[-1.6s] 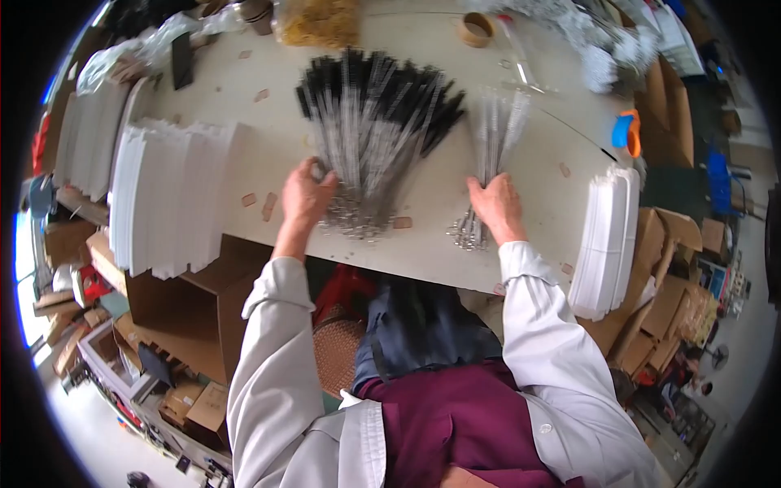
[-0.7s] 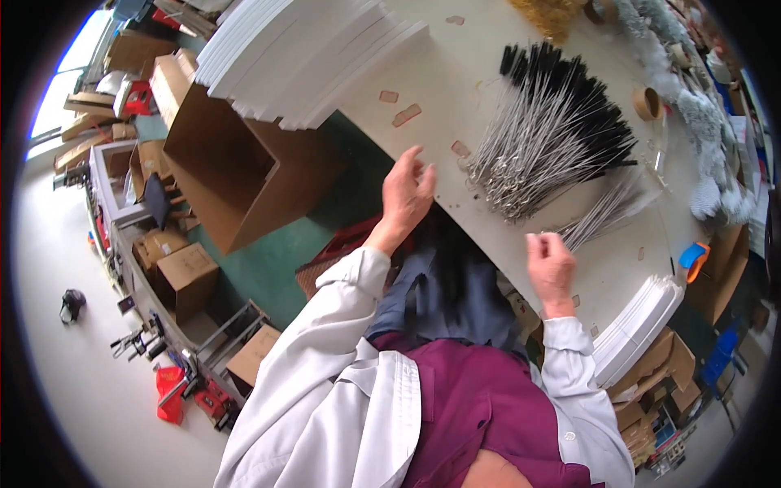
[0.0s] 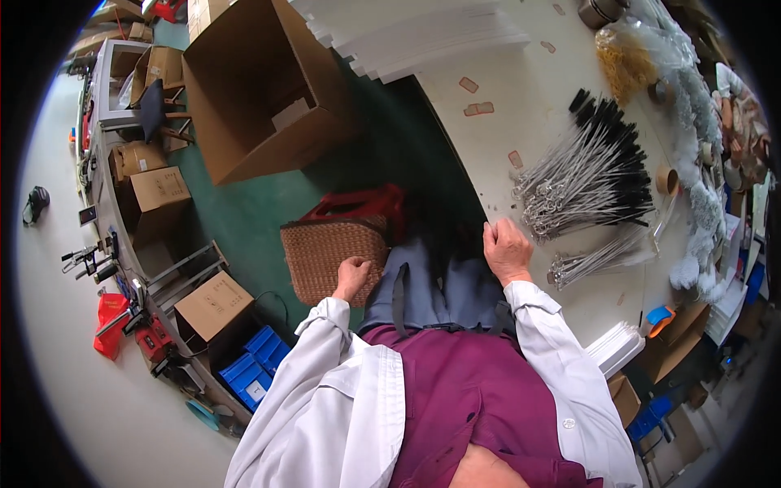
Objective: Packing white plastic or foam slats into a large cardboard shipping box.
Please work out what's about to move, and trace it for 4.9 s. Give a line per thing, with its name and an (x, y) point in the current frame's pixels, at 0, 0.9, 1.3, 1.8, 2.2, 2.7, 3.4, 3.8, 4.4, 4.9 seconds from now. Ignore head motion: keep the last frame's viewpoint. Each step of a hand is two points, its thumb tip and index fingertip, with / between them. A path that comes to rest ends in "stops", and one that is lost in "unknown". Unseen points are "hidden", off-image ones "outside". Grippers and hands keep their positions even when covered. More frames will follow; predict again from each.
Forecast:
red stool with woven cushion: (338, 250) (366, 321) stops
large stack of white slats: (136, 197) (136, 197) (136, 197) (136, 197) (440, 128) (540, 88) (524, 157) (491, 169) (472, 152) (538, 104)
left hand: (368, 261)/(368, 263) (364, 261)/(366, 259) (337, 178)/(309, 145) (386, 189)/(352, 120) (376, 189)/(355, 115) (479, 122)/(472, 47) (484, 203)/(487, 117) (405, 112)/(368, 104) (401, 143)/(374, 119) (509, 98)/(476, 52)
right hand: (487, 226)/(498, 235) (494, 283)/(504, 287) (500, 306)/(514, 304) (515, 327)/(530, 319) (505, 311)/(520, 314) (531, 267)/(551, 260) (516, 312)/(530, 309) (517, 302)/(526, 307) (505, 227)/(502, 219) (564, 150)/(550, 148)

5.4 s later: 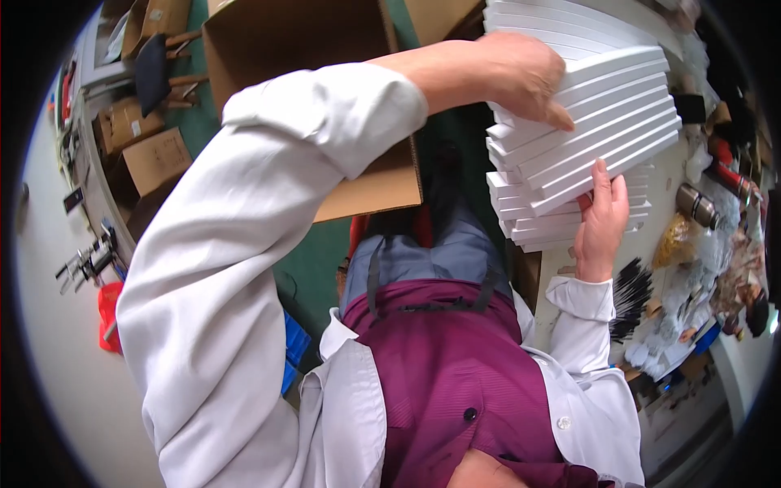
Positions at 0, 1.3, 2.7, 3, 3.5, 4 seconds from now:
large stack of white slats: (592, 126) (650, 191) (413, 80) (439, 90) (451, 98) (455, 109)
left hand: (567, 131)/(539, 79) (597, 250)/(625, 182) (403, 101)/(380, 81) (427, 104)/(413, 89) (440, 108)/(430, 95) (445, 119)/(434, 107)
right hand: (603, 161)/(592, 162) (643, 243)/(628, 215) (415, 81)/(436, 91) (438, 88)/(454, 97) (448, 94)/(465, 103) (452, 107)/(468, 117)

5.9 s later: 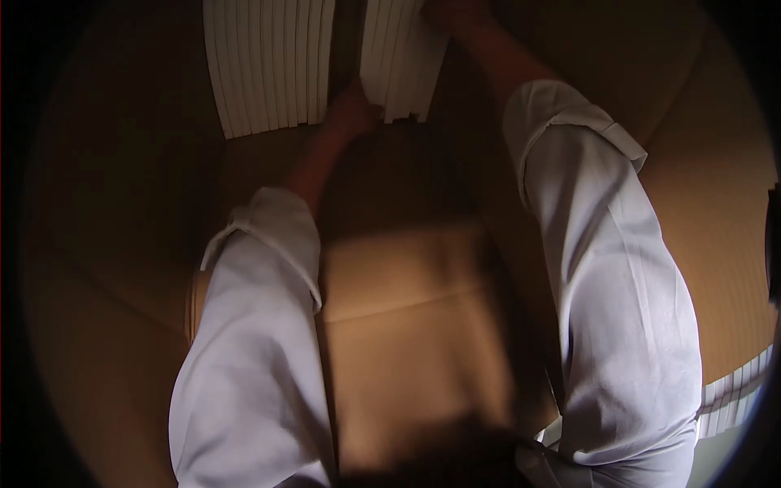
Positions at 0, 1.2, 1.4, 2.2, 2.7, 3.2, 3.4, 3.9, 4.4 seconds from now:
large stack of white slats: (403, 51) (422, 44) (427, 51) (436, 50) (429, 35) stops
left hand: (380, 108)/(362, 81) (400, 113)/(374, 82) (410, 121)/(377, 91) (385, 103)/(364, 82) (365, 80)/(344, 64) (333, 117)/(324, 85) (352, 106)/(348, 54) (647, 443)/(664, 400) (661, 434)/(653, 407)
right hand: outside outside (425, 0)/outside (413, 21)/outside (378, 41)/(381, 8) (287, 99)/(308, 65) (319, 273)/(324, 147) (560, 451)/(560, 441) (646, 423)/(647, 403)

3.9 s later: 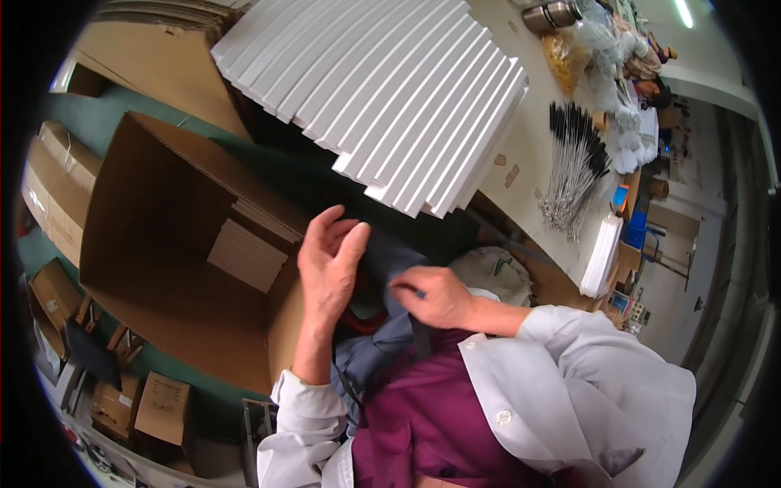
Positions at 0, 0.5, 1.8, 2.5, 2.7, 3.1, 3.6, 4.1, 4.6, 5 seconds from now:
small bundle of white slats: (458, 137) (454, 139) (484, 138) (328, 184) (252, 275) (234, 302) (243, 272) (249, 263) (258, 245) (272, 222)
left hand: (355, 226)/(339, 207) (395, 199)/(384, 203) (468, 228)/(440, 219) (277, 301)/(285, 277) (249, 304)/(250, 283) (239, 292)/(241, 287) (245, 273)/(251, 272) (249, 269)/(255, 265) (251, 263)/(256, 264) (250, 264)/(244, 276)
right hand: (400, 291)/(397, 286) (481, 191)/(476, 184) (481, 133)/(491, 124) (339, 284)/(322, 213) (269, 312)/(261, 257) (248, 314)/(247, 285) (253, 286)/(260, 275) (255, 279)/(258, 262) (264, 257)/(268, 239) (274, 235)/(281, 218)

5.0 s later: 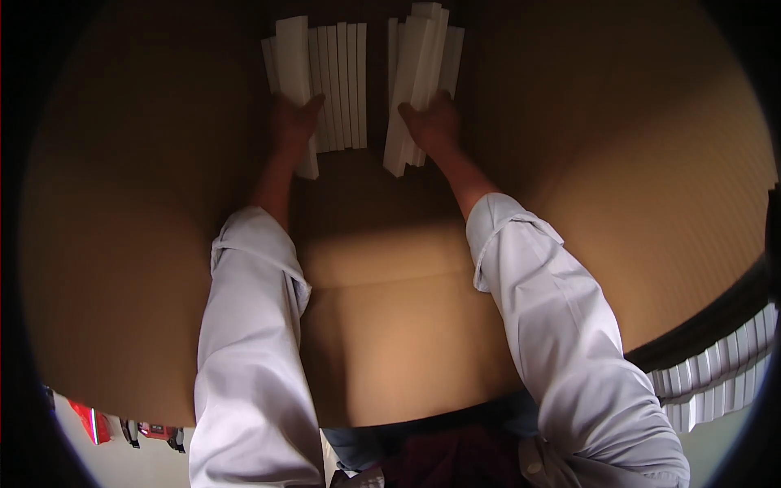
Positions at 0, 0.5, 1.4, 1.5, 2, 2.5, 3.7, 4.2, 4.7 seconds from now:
small bundle of white slats: (417, 88) (433, 85) (436, 77) (437, 76) (438, 75) (436, 76) (438, 77) (443, 82) (445, 81)
left hand: (324, 96)/(292, 97) (320, 111)/(284, 114) (334, 93)/(312, 77) (350, 88)/(344, 64) (358, 98)/(362, 86) (358, 106)/(355, 99) (361, 112)/(357, 103) (370, 106)/(385, 84) (371, 104)/(386, 81)
right hand: (405, 107)/(433, 98) (415, 105)/(445, 99) (420, 92)/(452, 83) (420, 92)/(451, 83) (420, 88)/(453, 80) (420, 88)/(451, 82) (422, 91)/(453, 85) stops

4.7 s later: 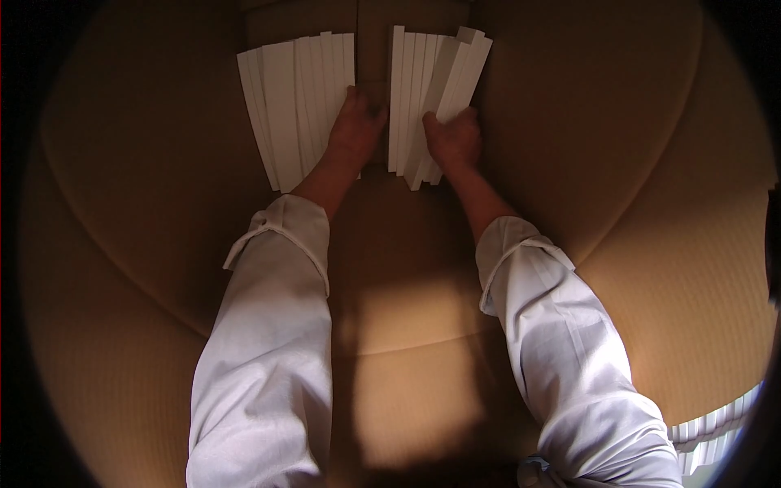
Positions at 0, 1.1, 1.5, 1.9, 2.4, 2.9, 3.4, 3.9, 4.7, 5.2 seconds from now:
small bundle of white slats: (449, 104) (450, 103) (448, 104) (451, 104) (451, 104) (457, 104) (452, 105) (447, 75) (399, 45) (418, 42)
single white slat: (282, 112) (282, 112) (282, 112) (284, 111) (389, 105) (435, 110) hidden hidden hidden hidden
left hand: (367, 126)/(384, 101) (366, 127)/(381, 104) (341, 115)/(333, 96) (299, 134)/(264, 127) (384, 135)/(362, 110) (427, 136)/(416, 111) (383, 106)/(382, 98) (354, 138)/(357, 122) (365, 153)/(373, 132) (380, 149)/(378, 130)
right hand: (428, 116)/(459, 115) (427, 115)/(459, 114) (426, 117)/(457, 115) (428, 116)/(460, 114) (429, 118)/(462, 115) (435, 107)/(465, 110) (427, 111)/(467, 106) (416, 97)/(458, 88) (392, 44)/(458, 39) (393, 37)/(453, 32)

